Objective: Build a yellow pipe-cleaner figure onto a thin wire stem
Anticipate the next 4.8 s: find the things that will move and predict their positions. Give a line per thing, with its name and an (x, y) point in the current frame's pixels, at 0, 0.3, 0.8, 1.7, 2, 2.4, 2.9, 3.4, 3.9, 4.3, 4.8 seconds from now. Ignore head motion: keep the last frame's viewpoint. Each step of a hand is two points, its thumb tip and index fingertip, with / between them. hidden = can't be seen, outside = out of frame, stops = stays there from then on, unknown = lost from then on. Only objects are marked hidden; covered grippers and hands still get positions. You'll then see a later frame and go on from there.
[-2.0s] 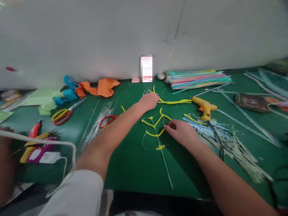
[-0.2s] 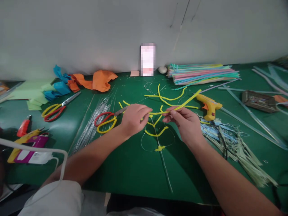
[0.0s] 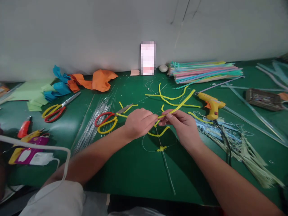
wire stem figure with yellow pipe cleaners: (159, 136) (159, 136) (159, 136) (160, 136) (165, 137) (165, 136) (162, 136) (163, 137) (164, 137) (162, 138) (160, 140)
long yellow pipe cleaner: (160, 117) (160, 121) (160, 117) (140, 120) (143, 122) (142, 115) (139, 112) (138, 116) (142, 117) (144, 116) (146, 117)
left hand: (155, 120)/(157, 119) (155, 123)/(157, 123) (154, 113)/(156, 112) (129, 109)/(133, 108) (135, 114)/(139, 111) (148, 114)/(149, 112) (144, 111)/(145, 108) (146, 117)/(147, 112) (147, 117)/(149, 114) (148, 116)/(152, 113) (149, 117)/(153, 114)
right hand: (166, 114)/(163, 115) (167, 113)/(164, 117) (173, 112)/(170, 112) (168, 122)/(165, 111) (170, 120)/(166, 112) (172, 112)/(171, 110) (170, 113)/(172, 111) (172, 110)/(173, 108) (170, 116)/(172, 107) (170, 113)/(170, 106) (172, 117)/(169, 107)

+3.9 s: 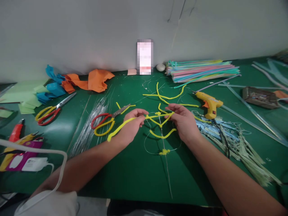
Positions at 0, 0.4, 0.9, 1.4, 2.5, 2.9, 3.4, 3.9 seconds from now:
wire stem figure with yellow pipe cleaners: (162, 137) (161, 138) (159, 141) (159, 139) (153, 135) (155, 140) (153, 141) (155, 142)
long yellow pipe cleaner: (140, 118) (142, 117) (144, 118) (144, 118) (141, 111) (142, 114) (144, 118) (146, 121)
left hand: (144, 118)/(147, 115) (146, 117)/(150, 113) (147, 117)/(151, 115) (147, 117)/(150, 114) (145, 110)/(144, 111) (149, 114)/(148, 114) (148, 119)/(148, 119) (150, 122)/(150, 122)
right hand: (168, 116)/(170, 106) (168, 113)/(168, 106) (170, 117)/(167, 108) (163, 116)/(163, 110) (164, 112)/(161, 111) (165, 115)/(161, 111) (159, 121)/(159, 121) (164, 123)/(164, 124)

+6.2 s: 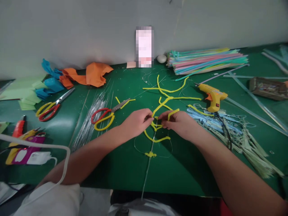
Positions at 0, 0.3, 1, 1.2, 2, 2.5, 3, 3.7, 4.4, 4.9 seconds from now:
wire stem figure with yellow pipe cleaners: (153, 140) (154, 141) (154, 140) (154, 141) (154, 141) (156, 143) (158, 144) (158, 144) (160, 146) (161, 147)
long yellow pipe cleaner: (154, 121) (154, 123) (156, 127) (156, 127) (156, 127) (157, 125) (160, 126) (159, 125) (157, 131) (164, 140)
left hand: (153, 119)/(150, 121) (155, 121)/(153, 123) (149, 126)/(152, 124) (150, 124)/(151, 124) (150, 126)/(154, 123) (157, 131)/(156, 128) (160, 131)/(157, 124) (156, 127)/(155, 126) (156, 128)/(157, 127) (157, 132)/(162, 131)
right hand: (165, 124)/(160, 123) (164, 116)/(165, 127) (165, 128)/(158, 124) (165, 128)/(158, 125) (162, 127)/(157, 125) (160, 127)/(158, 124) (160, 128)/(158, 127) (162, 125)/(160, 126) (168, 130)/(160, 127) (165, 130)/(164, 132)

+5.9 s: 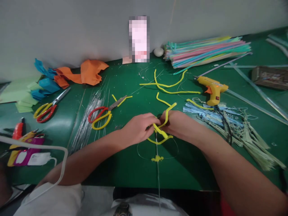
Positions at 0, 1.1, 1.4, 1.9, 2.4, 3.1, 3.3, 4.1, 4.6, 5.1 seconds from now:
wire stem figure with yellow pipe cleaners: (157, 143) (156, 142) (155, 142) (155, 142) (155, 142) (154, 142) (154, 142) (154, 141) (151, 131) (152, 130)
long yellow pipe cleaner: (161, 127) (155, 121) (155, 122) (156, 130) (156, 127) (157, 129) (157, 128) (156, 127) (155, 117) (155, 114)
left hand: (153, 126)/(160, 126) (153, 128)/(155, 129) (153, 128)/(158, 128) (152, 132)/(157, 127) (157, 130)/(154, 129) (155, 130)/(154, 128) (155, 130)/(154, 128) (153, 129)/(154, 126) (151, 116)/(150, 117) (152, 111)/(149, 111)
right hand: (161, 126)/(161, 128) (159, 127)/(160, 128) (158, 127)/(160, 131) (160, 128)/(161, 130) (159, 130)/(158, 130) (159, 131)/(160, 131) (158, 130)/(157, 130) (162, 126)/(160, 128) (161, 117)/(160, 117) (157, 110)/(164, 94)

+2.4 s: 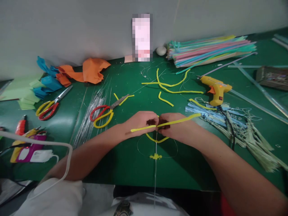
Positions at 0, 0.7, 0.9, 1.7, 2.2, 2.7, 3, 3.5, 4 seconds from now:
wire stem figure with yellow pipe cleaners: (157, 141) (156, 141) (156, 141) (156, 141) (153, 130) stops
long yellow pipe cleaner: (158, 126) (160, 128) (159, 128) (158, 127) (158, 116) (158, 113) stops
left hand: (159, 129)/(156, 128) (157, 129)/(156, 127) (157, 129)/(156, 128) (155, 128)/(156, 125) (153, 115)/(152, 116) (155, 110)/(151, 110) (154, 109)/(151, 108) stops
right hand: (161, 129)/(160, 129) (161, 130)/(162, 130) (160, 130)/(159, 130) (164, 126)/(162, 127) (163, 116)/(162, 116) (160, 109)/(167, 93) (159, 108)/(157, 110) (153, 116)/(156, 120) (155, 113)/(156, 120)

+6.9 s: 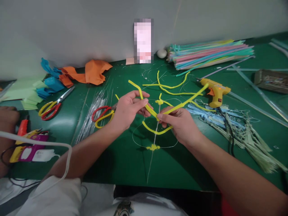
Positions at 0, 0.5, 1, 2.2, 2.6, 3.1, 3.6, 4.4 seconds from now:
wire stem figure with yellow pipe cleaners: (156, 133) (155, 132) (155, 133) (155, 132) (156, 131) (190, 102) (154, 103) (156, 103)
long yellow pipe cleaner: (159, 116) (157, 115) (157, 116) (158, 115) (160, 115) (233, 119) (163, 113) (161, 114)
left hand: (150, 100)/(148, 98) (148, 98)/(149, 98) (146, 96)/(149, 96) (148, 98)/(146, 103) (151, 97)/(143, 94) (181, 119)/(175, 110) (152, 121)/(159, 122) (156, 128)/(163, 126)
right hand: (156, 115)/(160, 120) (154, 116)/(157, 119) (154, 116)/(157, 119) (155, 116)/(158, 119) (157, 114)/(160, 117) (180, 113)/(179, 114) unknown

